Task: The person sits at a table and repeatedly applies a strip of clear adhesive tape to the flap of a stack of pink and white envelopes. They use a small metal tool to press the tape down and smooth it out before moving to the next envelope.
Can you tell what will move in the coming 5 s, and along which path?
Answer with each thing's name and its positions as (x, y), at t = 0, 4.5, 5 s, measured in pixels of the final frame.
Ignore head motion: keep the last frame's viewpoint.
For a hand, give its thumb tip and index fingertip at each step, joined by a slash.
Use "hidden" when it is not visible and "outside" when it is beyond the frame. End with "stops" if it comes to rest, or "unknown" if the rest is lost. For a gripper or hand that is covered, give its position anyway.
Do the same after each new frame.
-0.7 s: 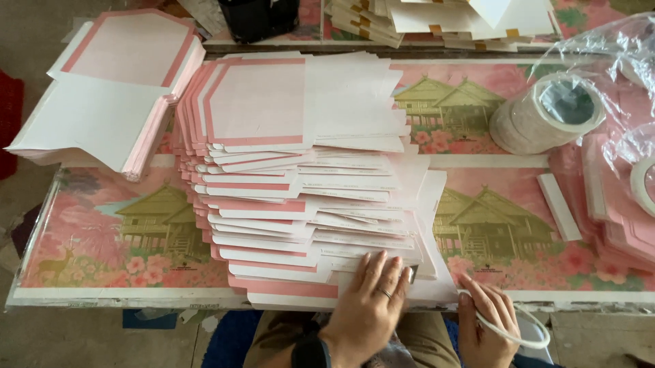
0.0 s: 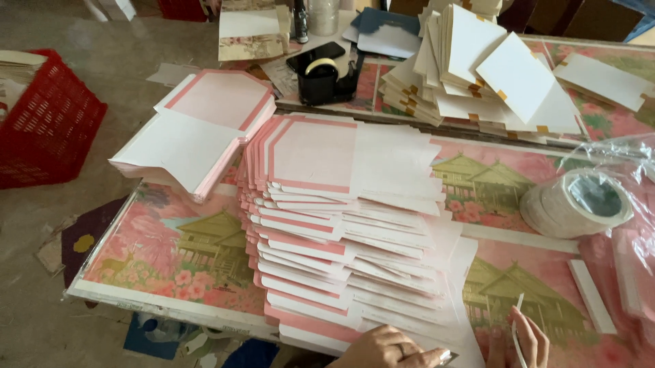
small metal blade: (448, 358) (401, 306) (403, 306)
left hand: (424, 355)/(444, 351) (394, 330)/(403, 303) (393, 331)/(404, 305)

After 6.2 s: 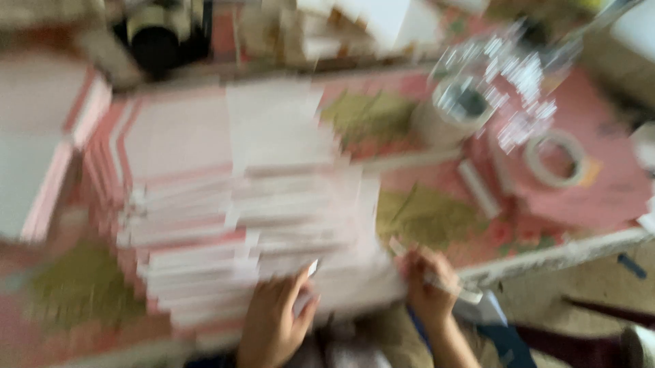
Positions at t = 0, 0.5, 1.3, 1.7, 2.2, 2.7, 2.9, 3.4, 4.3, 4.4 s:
thin white tape roll: (450, 287) (396, 320) (452, 315) (456, 325) (454, 326) (457, 320) (468, 311) (496, 360) (392, 311) (390, 306)
small metal blade: (312, 268) (295, 310) (344, 313) (382, 308) (370, 308) (366, 298) (387, 296) (396, 305) (335, 267) (344, 263)
pink and white envelope: hidden (296, 319) (296, 319) (296, 319) (296, 319) (296, 319) (296, 319) (299, 318) (268, 291) (266, 291)
left hand: (317, 300)/(314, 265) (294, 336)/(289, 307) (333, 339)/(342, 314) (363, 332)/(380, 307) (355, 328)/(369, 306) (356, 305)/(366, 293) (368, 313)/(384, 294) (373, 321)/(395, 306) (304, 276)/(329, 263) (305, 274)/(340, 261)
right hand: (417, 261)/(410, 259) (354, 309)/(345, 292) (412, 292)/(412, 286) (412, 296)/(413, 293) (412, 306)/(412, 299) (418, 294)/(419, 287) (445, 305)/(433, 282) (455, 338)/(456, 326) (355, 301)/(351, 289) (354, 299)/(350, 287)

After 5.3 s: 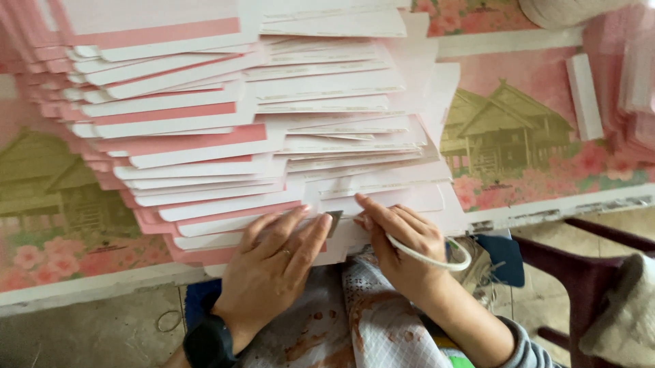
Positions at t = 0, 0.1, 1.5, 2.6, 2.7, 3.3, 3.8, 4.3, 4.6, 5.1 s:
thin white tape roll: (430, 248) (504, 246) (495, 276) (534, 223) (547, 244) (511, 280) (430, 232) (501, 232) (543, 242) (528, 237)
small metal blade: (333, 222) (328, 217) (402, 208) (477, 196) (442, 195) (429, 189) (332, 215) (397, 212) (486, 216) (412, 192)
pink and white envelope: (327, 248) (327, 248) (302, 220) (317, 218) (314, 218) (308, 217) hidden hidden hidden hidden
pink and white envelope: hidden hidden hidden hidden hidden (336, 239) (336, 239) (336, 239) (372, 229) (322, 221)
left hand: (313, 252)/(326, 222) (315, 251)/(324, 221) (393, 239)/(399, 203) (432, 222)/(472, 198) (398, 208)/(436, 195) (432, 245)/(431, 188) (319, 245)/(330, 216) (382, 248)/(394, 211) (445, 239)/(480, 214) (417, 236)/(412, 192)
right hand: (376, 218)/(368, 195) (444, 202)/(442, 189) (432, 252)/(424, 238) (468, 192)/(468, 194) (492, 196)/(500, 195) (441, 253)/(436, 244) (371, 209)/(364, 189) (455, 197)/(452, 192) (489, 193)/(492, 182) (475, 208)/(472, 186)

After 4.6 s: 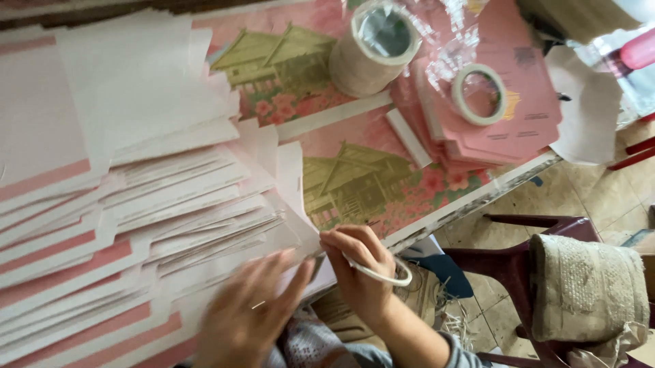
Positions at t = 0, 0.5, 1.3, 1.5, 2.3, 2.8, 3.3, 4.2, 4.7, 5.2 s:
thin white tape roll: (377, 269) (371, 267) (346, 279) (365, 271) (357, 277) (345, 304) (373, 295) (386, 286) (431, 302) (401, 279)
small metal blade: (314, 266) (280, 257) (207, 305) (207, 305) (258, 273) (221, 306) (208, 324) (290, 288) (289, 284) (317, 279)
pink and white envelope: hidden (214, 328) (214, 328) (214, 328) (176, 325) (170, 305) stops
left hand: (286, 296)/(309, 266) (297, 294)/(277, 258) (202, 338)/(202, 307) (202, 332)/(203, 305) (244, 300)/(252, 270) (222, 338)/(206, 311) (205, 360)/(195, 322) (258, 304)/(283, 284) (258, 300)/(281, 282) (291, 308)/(304, 282)
right hand: (329, 242)/(325, 233) (328, 256)/(319, 239) (300, 262)/(295, 252) (322, 255)/(318, 248) (322, 278)/(307, 255) (300, 300)/(288, 287) (334, 274)/(333, 250) (345, 281)/(338, 254) (394, 266)/(379, 254) (349, 269)/(341, 265)

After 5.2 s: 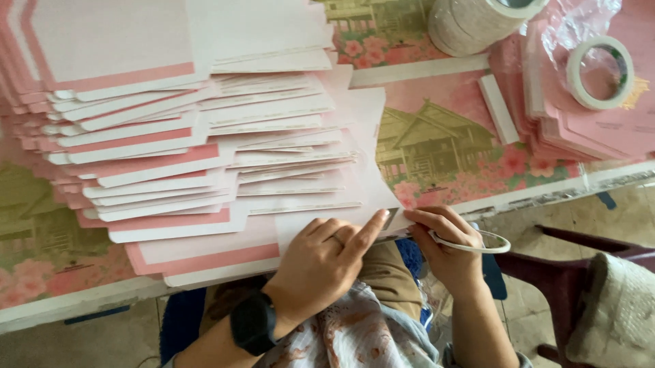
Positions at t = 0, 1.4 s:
small metal blade: (390, 217) (417, 201)
left hand: (355, 240)/(380, 214) (393, 224)/(417, 195)

